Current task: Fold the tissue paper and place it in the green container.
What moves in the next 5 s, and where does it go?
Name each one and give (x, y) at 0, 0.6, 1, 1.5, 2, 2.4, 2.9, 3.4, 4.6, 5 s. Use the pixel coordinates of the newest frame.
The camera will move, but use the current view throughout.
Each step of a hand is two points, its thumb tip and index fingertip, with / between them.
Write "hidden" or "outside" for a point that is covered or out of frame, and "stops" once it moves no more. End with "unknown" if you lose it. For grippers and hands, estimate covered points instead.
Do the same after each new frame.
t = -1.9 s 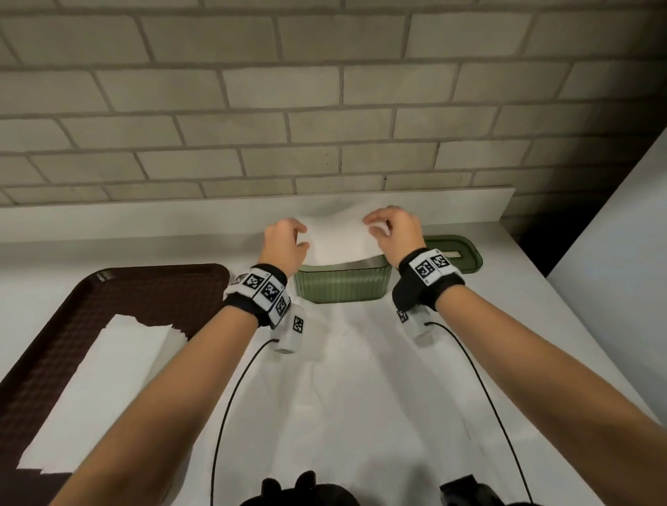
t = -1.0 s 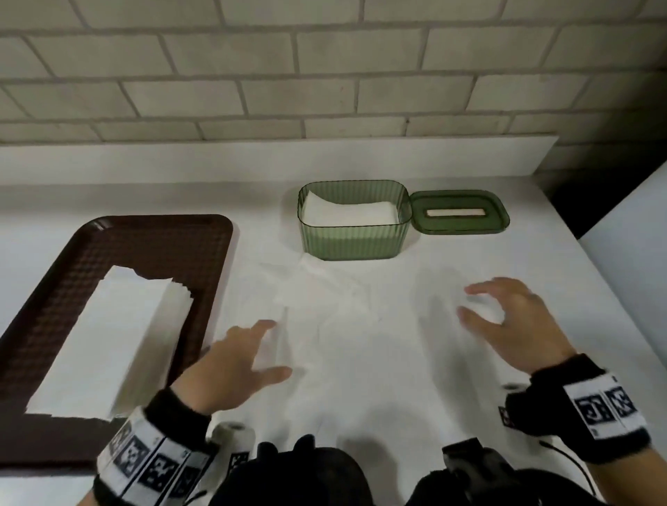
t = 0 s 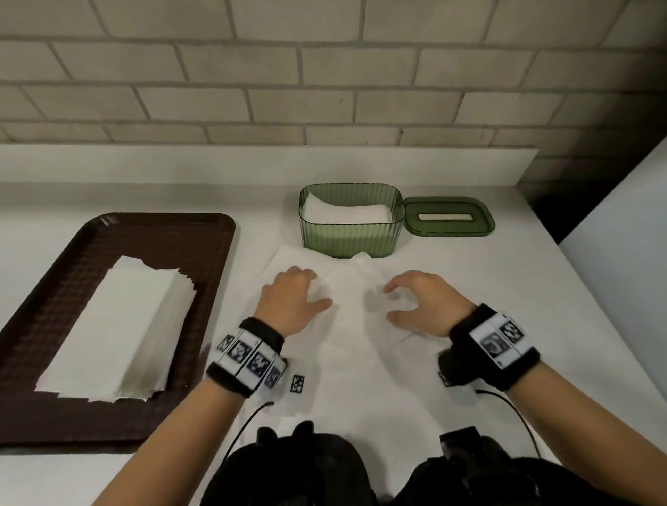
white tissue sheet: hidden (309, 275) (303, 244) (344, 154) (350, 208) (362, 211) (353, 209) stops
white tissue sheet: hidden hidden hidden hidden hidden hidden hidden hidden (312, 244) (345, 149)
left hand: (333, 300)/(314, 274) (302, 261)/(284, 260) (310, 246)/(322, 230) (310, 148)/(288, 123) (324, 208)/(318, 195) (326, 204)/(325, 203) (335, 220)/(329, 232) (320, 232)/(330, 232) (328, 210)/(316, 197) (321, 184)/(315, 173)
right hand: (388, 316)/(384, 292) (342, 302)/(339, 287) (326, 251)/(337, 190) (380, 151)/(400, 124) (372, 207)/(376, 186) (400, 204)/(393, 203) (356, 207)/(375, 237) (363, 240)/(366, 244) (318, 233)/(325, 215) (370, 124)/(376, 132)

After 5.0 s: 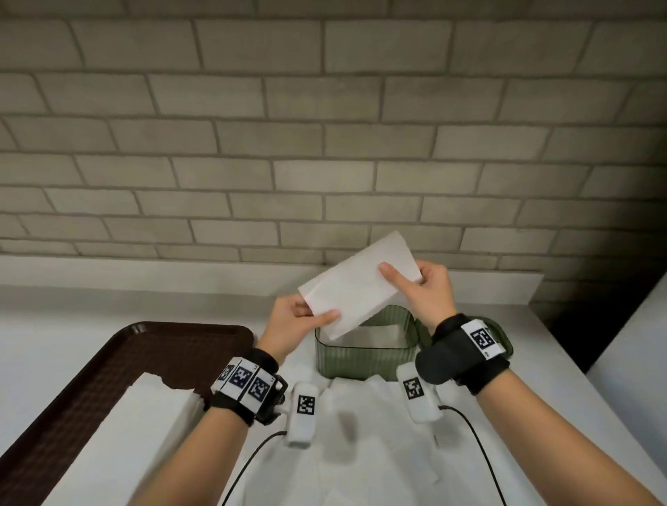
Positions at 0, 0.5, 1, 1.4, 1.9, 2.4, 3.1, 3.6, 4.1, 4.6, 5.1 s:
white tissue sheet: (360, 285) (364, 294) (363, 335) (361, 336) (361, 336) (361, 336) hidden hidden hidden hidden hidden
white tissue sheet: hidden hidden hidden hidden (360, 389) (362, 303) (362, 336) stops
white tissue sheet: hidden hidden hidden hidden hidden hidden hidden hidden (299, 487) (329, 419) (370, 296)
left hand: (337, 314)/(332, 303) (326, 298)/(320, 284) (347, 337)/(336, 327) (337, 429)/(334, 405) (331, 401)/(333, 397) (332, 299)/(321, 304) (341, 335)/(334, 343) (292, 394)/(305, 399) outside/(286, 450) (320, 430)/(306, 409) (330, 295)/(324, 292)
right hand: (382, 266)/(387, 272) (386, 297)/(408, 287) (373, 329)/(395, 346) (380, 430)/(367, 405) (379, 372)/(375, 372) (402, 298)/(396, 284) (367, 327)/(387, 358) (371, 376)/(374, 382) outside/(305, 437) (347, 405)/(336, 403) (397, 306)/(411, 318)

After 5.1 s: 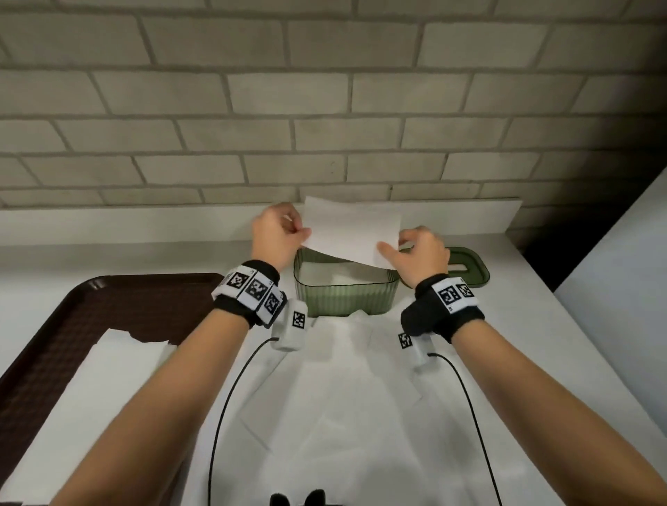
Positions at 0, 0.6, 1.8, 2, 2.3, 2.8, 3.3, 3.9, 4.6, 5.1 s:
white tissue sheet: (350, 231) (352, 270) (354, 274) (354, 274) hidden hidden hidden hidden hidden hidden
white tissue sheet: hidden hidden (330, 370) (343, 355) (371, 315) (349, 258) (363, 273) stops
white tissue sheet: hidden hidden hidden hidden hidden hidden hidden hidden (376, 246) (347, 252)
left hand: (307, 233)/(301, 229) (342, 265)/(316, 292) (299, 368)/(310, 358) (326, 349)/(331, 344) (356, 309)/(350, 297) (309, 244)/(309, 239) (333, 264)/(306, 294) (363, 378)/(355, 350) (361, 290)/(337, 248) (298, 233)/(311, 234)
right hand: (379, 240)/(393, 251) (357, 264)/(370, 276) (435, 426)/(450, 385) (429, 402)/(436, 337) (390, 290)/(393, 286) (378, 246)/(388, 230) (391, 261)/(397, 263) (438, 371)/(434, 357) (390, 217)/(407, 202) (374, 228)/(373, 225)

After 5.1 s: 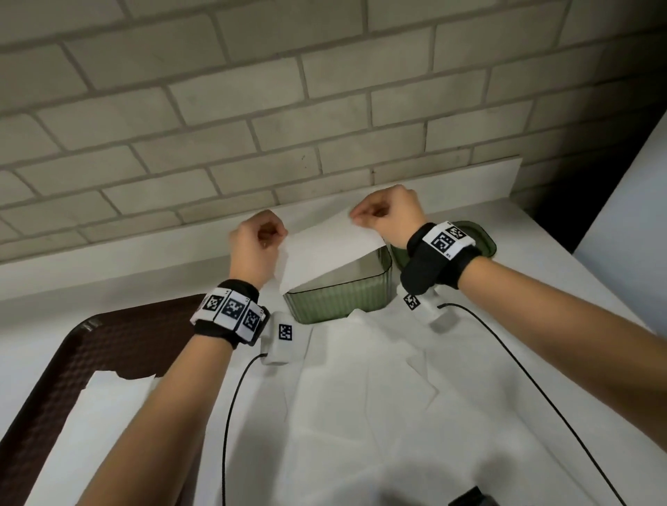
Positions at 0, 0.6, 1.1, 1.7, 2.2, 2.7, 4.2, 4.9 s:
white tissue sheet: (327, 250) (341, 269) (335, 271) (335, 271) (335, 271) hidden hidden hidden
white tissue sheet: hidden hidden (458, 376) (459, 368) (445, 326) (370, 350) (327, 251) (332, 274)
white tissue sheet: hidden hidden hidden (362, 370) (356, 364) (300, 322) (327, 255) (333, 276)
left hand: (273, 239)/(285, 238) (308, 275)/(319, 285) (352, 373)/(349, 350) (338, 377)/(376, 344) (364, 376)/(351, 364) (302, 336)/(306, 304) (287, 247)/(290, 233) (312, 278)/(312, 294)
right hand: (352, 219)/(351, 216) (348, 260)/(366, 262) (444, 377)/(426, 334) (442, 357)/(427, 325) (425, 301)/(423, 287) (365, 300)/(362, 286) (364, 230)/(355, 231) (335, 257)/(362, 285)

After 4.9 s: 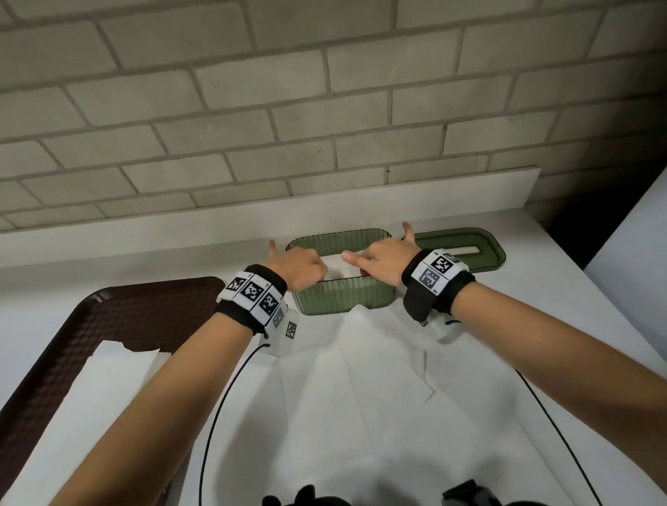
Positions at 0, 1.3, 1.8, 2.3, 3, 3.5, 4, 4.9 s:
white tissue sheet: (339, 267) (370, 265) (370, 265) (370, 265) hidden hidden hidden hidden
white tissue sheet: hidden (387, 338) (325, 356) (326, 334) (332, 266) (313, 300) stops
white tissue sheet: hidden (290, 368) (327, 332) (334, 315) (336, 267) hidden hidden hidden
white tissue sheet: hidden hidden hidden hidden (372, 345) (372, 345) (372, 345) (344, 349)
white tissue sheet: hidden hidden hidden hidden (311, 435) (311, 435) (314, 430) (246, 359)
left hand: (318, 270)/(317, 286) (280, 355)/(283, 341) (302, 286)/(333, 285) (309, 293)/(301, 264) (318, 264)/(304, 277) (298, 324)/(294, 329) (307, 403)/(292, 405) (257, 329)/(250, 303)
right hand: (343, 251)/(367, 282) (396, 292)/(398, 289) (348, 304)/(346, 298) (352, 333)/(371, 273) (358, 261)/(355, 257) (361, 271)/(376, 279) (361, 324)/(317, 328) (352, 324)/(341, 311)

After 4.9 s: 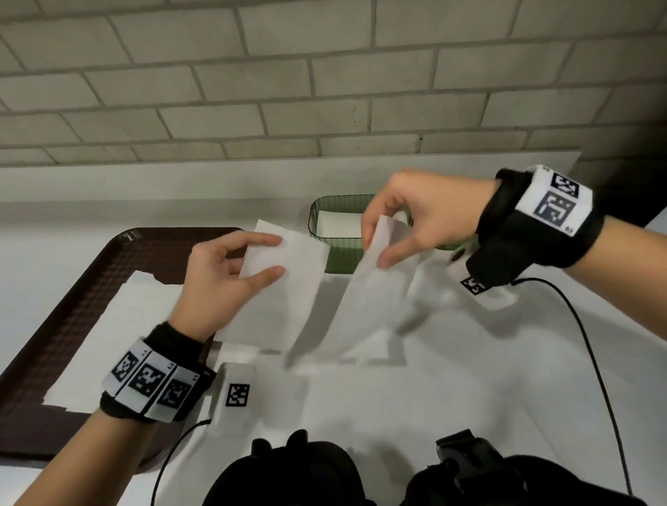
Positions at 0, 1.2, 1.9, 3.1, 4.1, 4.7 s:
white tissue sheet: (367, 292) (353, 176) (366, 226) (360, 222) hidden hidden
white tissue sheet: (276, 287) (347, 182) (367, 228) hidden hidden hidden
white tissue sheet: hidden (382, 346) (382, 346) (366, 277) (363, 220) (365, 222)
left hand: (283, 268)/(279, 243) (310, 198)/(308, 191) (337, 238)/(330, 217) (345, 283)/(325, 266) (339, 215)/(337, 186) (357, 221)/(329, 246)
right hand: (377, 269)/(368, 256) (386, 167)/(401, 158) (393, 220)/(409, 241) (392, 268)/(393, 235) (394, 217)/(401, 209) (373, 228)/(388, 255)

